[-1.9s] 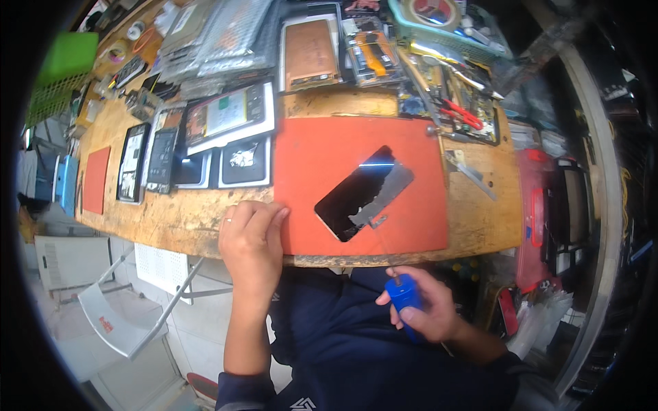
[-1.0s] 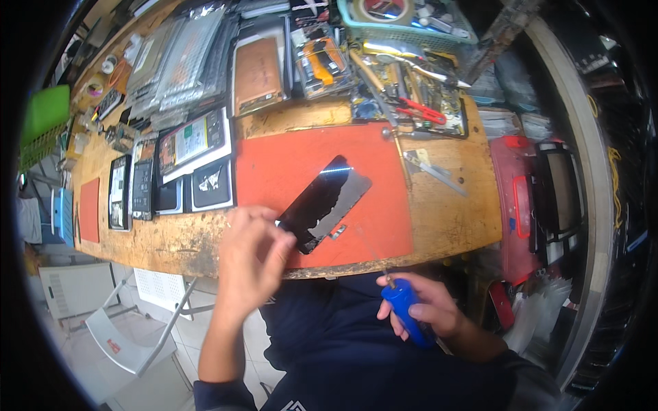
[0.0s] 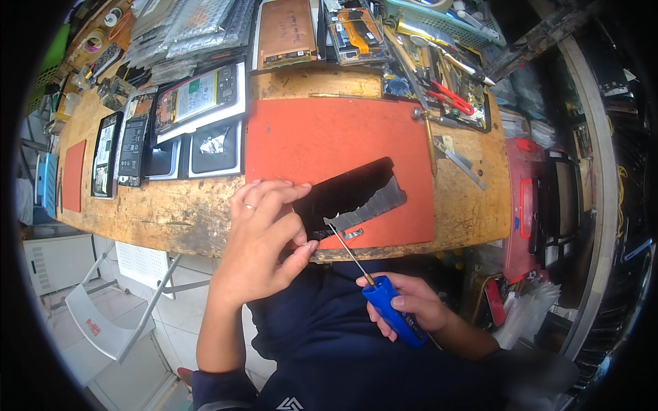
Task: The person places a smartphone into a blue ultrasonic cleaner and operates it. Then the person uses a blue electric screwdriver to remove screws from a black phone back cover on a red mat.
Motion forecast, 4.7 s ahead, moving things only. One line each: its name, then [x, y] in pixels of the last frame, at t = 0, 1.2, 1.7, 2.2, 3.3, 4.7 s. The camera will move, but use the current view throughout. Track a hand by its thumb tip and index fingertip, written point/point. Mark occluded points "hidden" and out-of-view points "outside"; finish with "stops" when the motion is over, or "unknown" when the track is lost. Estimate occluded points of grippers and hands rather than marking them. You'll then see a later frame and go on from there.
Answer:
left hand: [307, 249]/[292, 245] [306, 248]/[291, 246] [306, 248]/[291, 246] [306, 249]/[291, 246] [306, 249]/[299, 244] [299, 238]/[304, 227]
right hand: [393, 300]/[362, 281] [387, 308]/[355, 289] [405, 303]/[371, 283] [408, 308]/[374, 283] [395, 311]/[363, 289] [387, 308]/[351, 294]

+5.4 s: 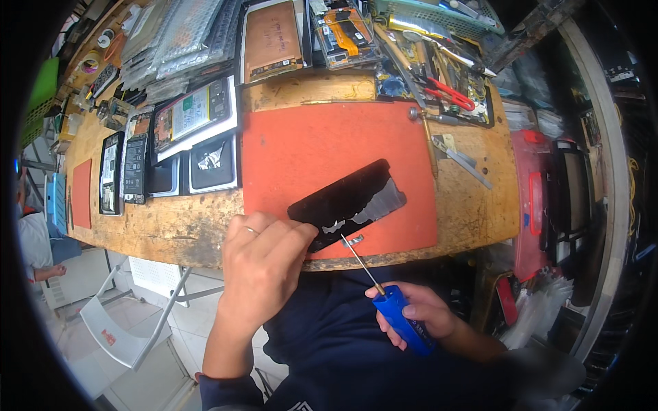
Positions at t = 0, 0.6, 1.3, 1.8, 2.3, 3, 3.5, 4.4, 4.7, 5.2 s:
blue electric rotary tool with metal rod: [398, 314] [384, 308] [388, 307] [403, 338] [402, 309] [417, 298] [418, 298] [415, 334] [429, 326] [422, 298]
left hand: [302, 244]/[307, 235] [297, 246]/[308, 238] [313, 243]/[313, 239] [304, 313]/[308, 318] [306, 261]/[306, 254] [319, 253]/[318, 248] [320, 252]/[317, 247] [327, 302]/[328, 302] [275, 264]/[269, 263] [328, 240]/[331, 235]
right hand: [404, 310]/[370, 291] [388, 303]/[358, 285] [393, 302]/[362, 281] [410, 348]/[368, 323] [406, 303]/[375, 287] [424, 288]/[393, 272] [424, 291]/[394, 274] [421, 340]/[379, 317] [441, 324]/[393, 310] [431, 291]/[396, 278]

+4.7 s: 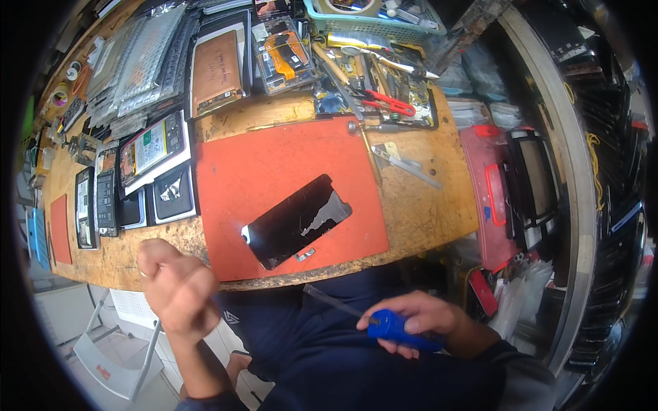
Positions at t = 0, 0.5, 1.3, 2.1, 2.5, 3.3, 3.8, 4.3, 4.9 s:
blue electric rotary tool with metal rod: [396, 329] [387, 303] [392, 297] [381, 336] [386, 309] [387, 305] [396, 303] [420, 296] [388, 344]
left hand: [234, 283]/[227, 282] [283, 256]/[284, 252] [286, 258]/[281, 256] [295, 302]/[291, 298] [270, 230]/[268, 225] [293, 247]/[291, 241] [288, 255]/[292, 238] [292, 254]/[296, 240] [274, 333]/[283, 327]
right hand: [407, 325]/[359, 318] [394, 294]/[360, 286] [398, 288]/[366, 275] [391, 338]/[350, 324] [394, 304]/[359, 293] [393, 298]/[360, 287] [405, 294]/[370, 281] [425, 290]/[392, 273] [398, 351]/[350, 338]

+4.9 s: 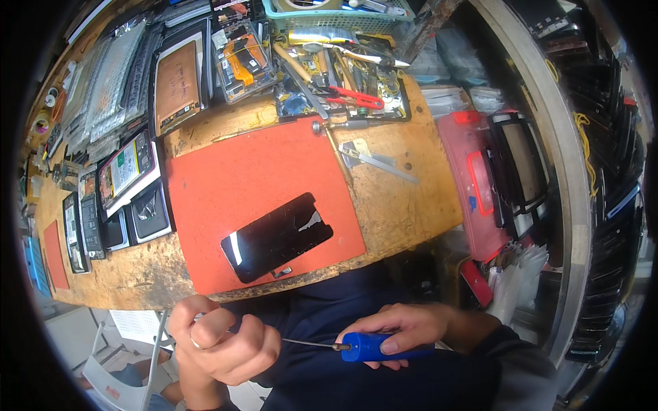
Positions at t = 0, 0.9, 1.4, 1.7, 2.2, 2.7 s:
blue electric rotary tool with metal rod: [374, 347] [370, 305] [382, 298] [376, 303] [370, 326] [414, 234]
left hand: [257, 342]/[263, 338] [290, 278]/[290, 274] [293, 274]/[290, 269] [295, 268]/[291, 269] [295, 288]/[288, 289] unknown
right hand: [383, 354]/[336, 342] [370, 295]/[352, 301] [384, 287]/[365, 292] [379, 295]/[358, 297] [377, 324]/[348, 316] [416, 250]/[396, 200]

